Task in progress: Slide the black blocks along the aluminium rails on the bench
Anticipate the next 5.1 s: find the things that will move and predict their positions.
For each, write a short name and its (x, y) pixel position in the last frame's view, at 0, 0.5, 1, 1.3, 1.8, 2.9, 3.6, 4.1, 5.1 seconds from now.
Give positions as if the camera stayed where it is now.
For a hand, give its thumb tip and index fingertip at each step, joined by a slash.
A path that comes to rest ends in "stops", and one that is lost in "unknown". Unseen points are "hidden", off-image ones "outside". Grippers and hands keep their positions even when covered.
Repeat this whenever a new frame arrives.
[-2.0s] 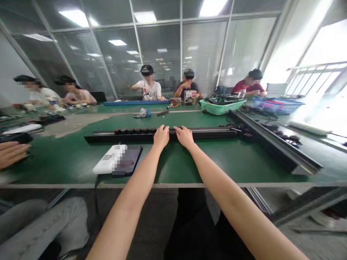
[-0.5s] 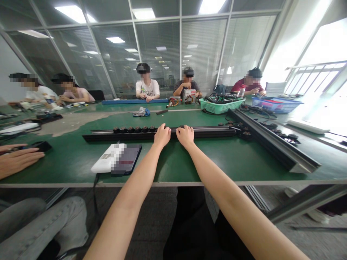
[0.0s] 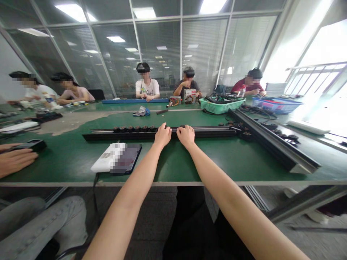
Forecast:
black slider block: (183, 131) (184, 131) (185, 131) (186, 130) (187, 131) (191, 130) (195, 128) stops
right hand: (179, 129)/(179, 131) (181, 128)/(181, 131) (182, 128)/(182, 130) (183, 128)/(183, 130) (185, 128)/(187, 130) (190, 127)/(190, 128) stops

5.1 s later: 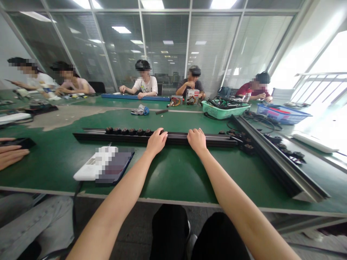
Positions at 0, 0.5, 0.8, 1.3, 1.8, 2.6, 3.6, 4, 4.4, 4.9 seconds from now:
right hand: (190, 134)/(190, 135) (190, 133)/(189, 133) (190, 133)/(190, 131) (191, 133)/(190, 132) (191, 133)/(190, 133) (192, 135)/(189, 131) (196, 136)/(190, 132) stops

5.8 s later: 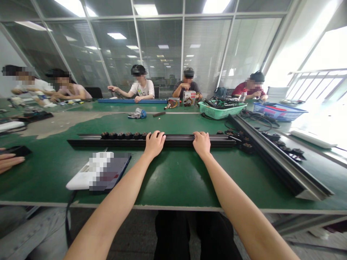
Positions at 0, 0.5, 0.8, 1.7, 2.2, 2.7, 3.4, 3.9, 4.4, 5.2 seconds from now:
black slider block: (200, 137) (200, 137) (201, 136) (202, 137) (204, 137) (204, 137) (207, 138) (208, 137) stops
right hand: (197, 136)/(193, 134) (199, 138)/(194, 133) (199, 137)/(195, 131) (201, 138)/(196, 135) (203, 138)/(197, 135) (202, 136)/(197, 135) (201, 136)/(197, 134) (203, 135)/(198, 133) (203, 135)/(199, 133) (204, 135)/(206, 133)

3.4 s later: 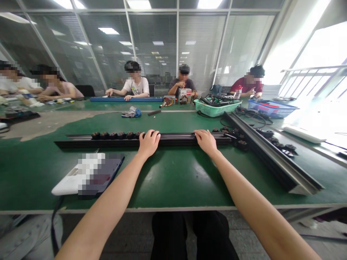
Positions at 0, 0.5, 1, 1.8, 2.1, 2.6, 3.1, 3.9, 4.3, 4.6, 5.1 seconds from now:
black slider block: (202, 136) (203, 136) (204, 135) (205, 135) (206, 136) (208, 136) stops
left hand: (158, 135)/(160, 133) (158, 135)/(160, 133) (158, 135)/(160, 133) (158, 135)/(160, 133) (159, 135)/(160, 133) (155, 134)/(155, 130) (154, 134)/(150, 133) (156, 135)/(153, 133) (155, 135)/(154, 132) (156, 135)/(156, 131) (158, 135)/(159, 132)
right hand: (196, 134)/(192, 132) (198, 134)/(194, 131) (199, 134)/(195, 131) (199, 134)/(201, 132) (199, 133)/(200, 134) (202, 133)/(203, 135) (203, 133)/(204, 135) (205, 134)/(206, 136) (205, 134)/(206, 136) (204, 134)/(205, 131) (203, 134)/(201, 131)

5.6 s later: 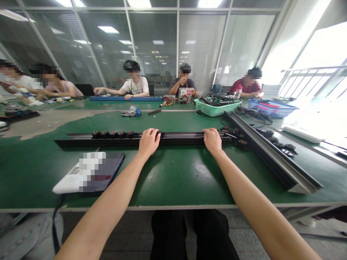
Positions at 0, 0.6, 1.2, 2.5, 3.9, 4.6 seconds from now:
black slider block: (210, 134) (212, 134) (213, 134) (217, 135) (221, 135) (223, 135)
right hand: (207, 134)/(202, 131) (207, 133)/(205, 130) (210, 133)/(206, 131) (211, 134)/(216, 134) (213, 134)/(217, 134) (216, 134)/(221, 133)

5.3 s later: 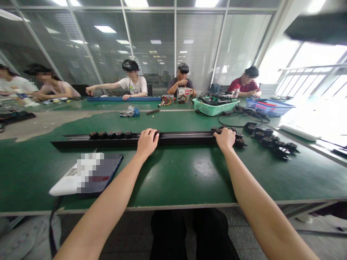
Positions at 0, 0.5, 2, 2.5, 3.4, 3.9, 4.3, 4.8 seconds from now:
black slider block: (223, 134) (224, 134) (227, 134) (228, 135) (230, 135) (231, 135) stops
right hand: (216, 134)/(220, 133) (216, 133)/(221, 132) (220, 133)/(226, 132) (222, 133)/(227, 133) (224, 133)/(229, 132) (226, 133)/(231, 131) (227, 133)/(233, 132) (228, 133)/(235, 131)

